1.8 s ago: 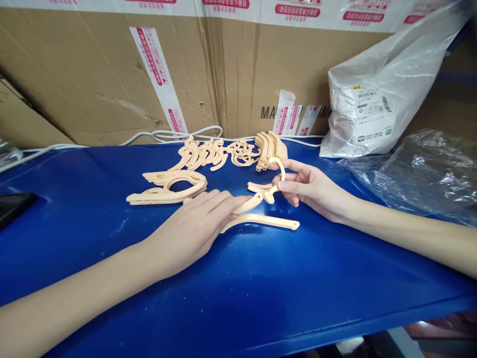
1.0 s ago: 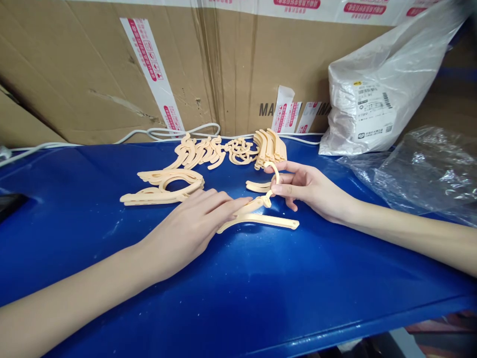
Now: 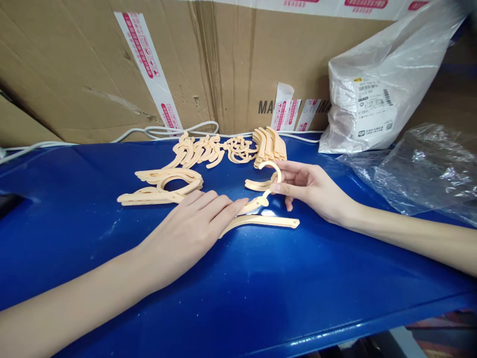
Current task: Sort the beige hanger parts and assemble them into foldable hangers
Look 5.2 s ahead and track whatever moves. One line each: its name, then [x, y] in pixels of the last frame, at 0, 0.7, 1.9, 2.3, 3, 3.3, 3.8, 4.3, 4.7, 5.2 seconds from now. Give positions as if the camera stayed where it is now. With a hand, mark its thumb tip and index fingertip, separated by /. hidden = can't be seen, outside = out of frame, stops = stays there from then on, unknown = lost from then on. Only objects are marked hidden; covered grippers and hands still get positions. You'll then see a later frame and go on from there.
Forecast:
beige hanger hook: [279, 175] [280, 174] [280, 173] [282, 170] [261, 164] [249, 164] [246, 166] [243, 165] [243, 168] [246, 172]
long beige hanger arm: [247, 208] [246, 208] [244, 208] [239, 206] [223, 221] [218, 221] [213, 224] [212, 224] [207, 224] [204, 227]
long beige hanger arm: [259, 220] [259, 220] [259, 220] [259, 220] [253, 236] [252, 236] [270, 233] [273, 212] [266, 204] [266, 199]
left hand: [222, 214]/[244, 202] [224, 214]/[241, 204] [222, 214]/[241, 205] [230, 213]/[239, 203] [258, 196]/[251, 200] [250, 194]/[245, 198] [248, 196]/[247, 191] [249, 187]/[249, 198] [248, 188]/[255, 190] [249, 190]/[253, 195]
right hand: [270, 189]/[261, 167] [270, 186]/[261, 161] [270, 189]/[263, 157] [270, 191]/[270, 166] [260, 237]/[259, 211] [263, 240]/[256, 228] [275, 216]/[260, 223] [268, 224]/[267, 214] [267, 212]/[264, 205] [267, 204]/[269, 198]

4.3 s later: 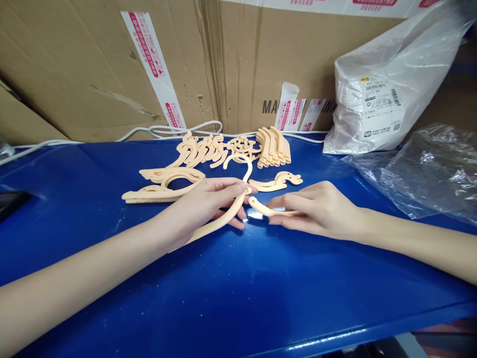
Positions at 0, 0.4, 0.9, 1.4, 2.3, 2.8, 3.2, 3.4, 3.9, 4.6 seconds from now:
beige hanger hook: [250, 165] [249, 168] [253, 172] [253, 173] [254, 171] [255, 172] [256, 173] [257, 173] [258, 178] [262, 180]
long beige hanger arm: [218, 224] [213, 223] [210, 227] [209, 231] [213, 231] [215, 229] [218, 226] [220, 226] [232, 219] [243, 208]
long beige hanger arm: [279, 213] [272, 204] [272, 200] [271, 203] [271, 208] [270, 207] [270, 208] [270, 207] [274, 203] [276, 193]
left hand: [255, 187]/[255, 199] [255, 188]/[261, 190] [255, 191]/[259, 195] [254, 195]/[257, 198] [256, 196]/[262, 197] [250, 197]/[261, 199] [250, 197]/[260, 201] [251, 198]/[259, 204] [254, 200]/[244, 223] [267, 211]/[247, 225]
right hand: [274, 225]/[273, 215] [273, 213]/[270, 205] [273, 205]/[274, 198] [274, 208]/[274, 201] [273, 215]/[272, 204] [272, 214]/[273, 207] [273, 215]/[273, 208] [274, 213]/[275, 208] [273, 210]/[280, 203] [276, 206]/[272, 193]

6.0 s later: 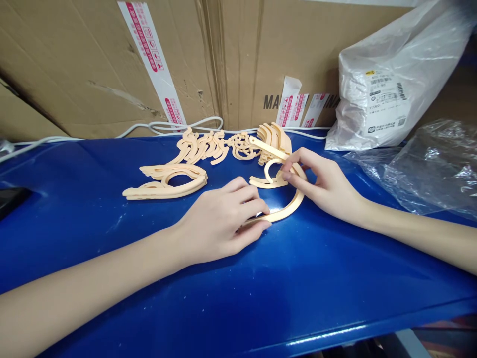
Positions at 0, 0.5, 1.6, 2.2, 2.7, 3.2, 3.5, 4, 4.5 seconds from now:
beige hanger hook: [268, 166] [279, 165] [281, 179] [278, 180] [283, 179] [283, 175] stops
long beige hanger arm: [282, 214] [286, 192] [286, 194] [270, 203] [275, 210] [269, 202] [274, 195] [277, 196] [276, 199]
long beige hanger arm: [276, 152] [280, 151] [280, 170] [278, 173] [285, 172] [289, 162] stops
small beige hanger end piece: [267, 185] [274, 185] [255, 189] [251, 194] [246, 184] [252, 188] [255, 190] [257, 192] [254, 199]
left hand: [270, 225]/[267, 216] [278, 232]/[271, 186] [258, 210]/[252, 192] [244, 205]/[244, 208] [252, 190]/[236, 196] [253, 194]/[243, 205] [254, 195]/[246, 207] [258, 199]/[244, 210] [260, 207]/[239, 211]
right hand: [286, 176]/[286, 176] [292, 167]/[289, 165] [288, 171]/[285, 168] [274, 209]/[279, 204] [281, 215]/[281, 209] [277, 209]/[268, 197] [280, 201]/[269, 193] [280, 202]/[270, 191] [279, 205]/[272, 197]

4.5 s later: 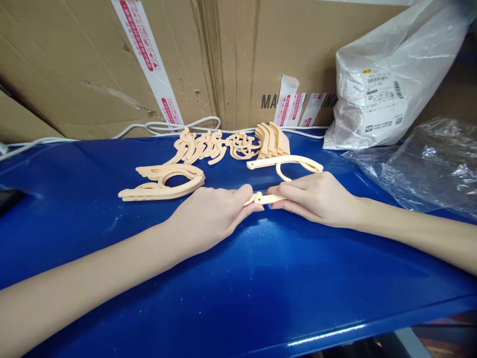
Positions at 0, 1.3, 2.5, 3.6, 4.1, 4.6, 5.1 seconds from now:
beige hanger hook: [279, 171] [274, 180] [273, 180] [263, 176] [263, 180] [264, 172] [263, 165]
long beige hanger arm: [272, 199] [272, 203] [270, 203] [279, 198] [284, 210] [283, 213] [272, 210]
long beige hanger arm: [285, 159] [279, 172] [277, 171] [265, 165] [264, 168] [265, 161] [269, 153]
small beige hanger end piece: [250, 199] [254, 205] [251, 209] [177, 208] [181, 207] [205, 182] [250, 169]
left hand: [256, 207]/[235, 211] [257, 211]/[234, 211] [256, 209]/[232, 212] [264, 213]/[244, 213] [269, 233]/[244, 225] [245, 228]/[248, 226] [234, 195]/[247, 203]
right hand: [275, 205]/[269, 196] [278, 210]/[270, 206] [276, 210]/[268, 207] [288, 194]/[281, 191] [286, 176]/[274, 182] [287, 171]/[274, 178] [286, 171]/[275, 175]

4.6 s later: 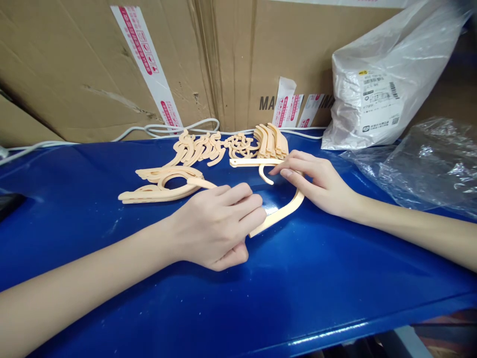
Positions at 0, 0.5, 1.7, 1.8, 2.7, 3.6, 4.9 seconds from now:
beige hanger hook: [262, 173] [261, 167] [265, 158] [265, 159] [253, 184] [263, 203] [287, 262]
long beige hanger arm: [281, 214] [270, 211] [279, 201] [279, 201] [258, 172] [242, 222] [270, 210]
long beige hanger arm: [262, 162] [266, 155] [272, 147] [272, 148] [257, 204] [272, 216] [296, 273]
small beige hanger end piece: [204, 184] [248, 171] [272, 193] [274, 196] [243, 179] [261, 190] [273, 221]
left hand: [244, 228]/[246, 226] [232, 196]/[246, 204] [254, 220]/[270, 220] [253, 219]/[270, 219] [236, 189]/[246, 176] [253, 207]/[253, 200] [265, 238]/[265, 243]
right hand: [284, 172]/[272, 179] [283, 172]/[273, 176] [279, 171]/[273, 171] [278, 173]/[272, 172] [274, 199]/[270, 197] [274, 238]/[263, 228] [226, 178]/[221, 176]

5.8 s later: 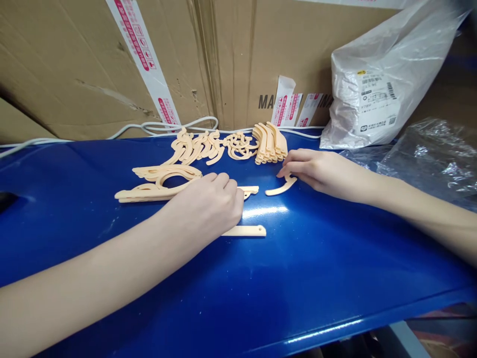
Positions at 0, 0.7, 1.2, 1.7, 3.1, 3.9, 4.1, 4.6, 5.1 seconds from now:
long beige hanger arm: [247, 189] [240, 178] [241, 174] [204, 190] stops
long beige hanger arm: [238, 231] [239, 220] [240, 223] [252, 219] [250, 207] [249, 204] [253, 202] stops
small beige hanger end piece: [247, 194] [240, 184] [240, 181] hidden hidden hidden hidden hidden hidden
small beige hanger end piece: [284, 186] [305, 206] [302, 202] [293, 185] [283, 185] [277, 192] [277, 192] [278, 196] [275, 198]
left hand: [221, 193]/[221, 205] [210, 188]/[214, 201] [220, 182]/[222, 189] [258, 227]/[255, 217] [257, 213]/[241, 219] [256, 209]/[249, 211] [256, 207]/[250, 214] stops
right hand: [294, 173]/[279, 180] [280, 213]/[269, 212] [280, 188]/[301, 181] [295, 185]/[288, 186] [281, 187]/[276, 188] [273, 200]/[273, 207] [272, 204]/[270, 207] [269, 205]/[278, 207] [272, 204]/[283, 203]

